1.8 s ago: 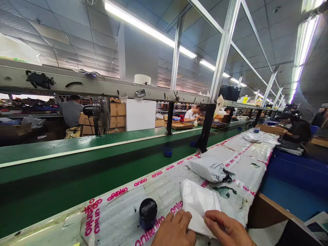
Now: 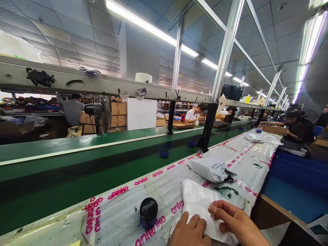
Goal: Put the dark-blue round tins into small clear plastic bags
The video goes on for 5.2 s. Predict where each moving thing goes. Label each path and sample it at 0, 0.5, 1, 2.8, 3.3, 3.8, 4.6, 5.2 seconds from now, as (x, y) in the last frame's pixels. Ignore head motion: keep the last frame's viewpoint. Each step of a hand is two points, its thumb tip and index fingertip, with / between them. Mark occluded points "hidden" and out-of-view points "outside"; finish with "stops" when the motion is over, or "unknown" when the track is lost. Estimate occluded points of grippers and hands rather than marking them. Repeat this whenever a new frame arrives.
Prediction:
dark-blue round tin: (149, 213) (149, 213) (149, 213) (149, 213) (144, 228) (148, 221) (151, 202) (154, 203)
small clear plastic bag: (202, 206) (205, 211) (187, 209) (151, 207) (149, 213) (149, 217) (151, 202) (153, 205)
left hand: (210, 240)/(205, 236) outside/(203, 228) (185, 205)/(179, 203) (131, 214)/(137, 220) (134, 218)/(135, 227) (139, 217)/(136, 227) (137, 199)/(139, 194) (148, 193)/(148, 187)
right hand: (210, 206)/(212, 214) (215, 201)/(215, 203) (190, 199)/(187, 204) (167, 219)/(160, 222) unknown

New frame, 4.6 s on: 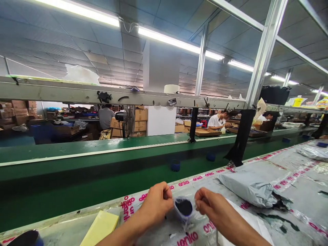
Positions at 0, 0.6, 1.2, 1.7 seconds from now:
dark-blue round tin: (183, 210) (187, 212) (187, 217) (190, 220)
left hand: (167, 204)/(170, 199) (180, 200)/(178, 193) (177, 189)/(178, 205) (175, 203)/(174, 207)
right hand: (198, 200)/(197, 207) (196, 213)/(192, 204) (200, 209)/(200, 196) (191, 206)/(191, 211)

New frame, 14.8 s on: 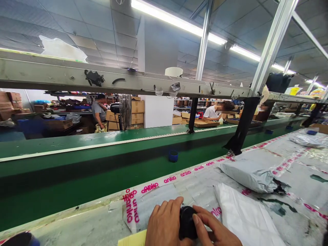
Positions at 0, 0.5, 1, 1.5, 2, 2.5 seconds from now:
dark-blue round tin: (188, 222) (187, 222) (188, 222) (184, 216) (175, 200) (173, 202)
dark-blue round tin: (173, 156) (173, 156) (173, 156) (173, 156) (173, 156) (166, 153)
left hand: (185, 239)/(183, 201) (183, 238)/(181, 200) (183, 240)/(181, 198) (181, 235)/(178, 195) (171, 213)/(169, 185) (178, 218)/(168, 183)

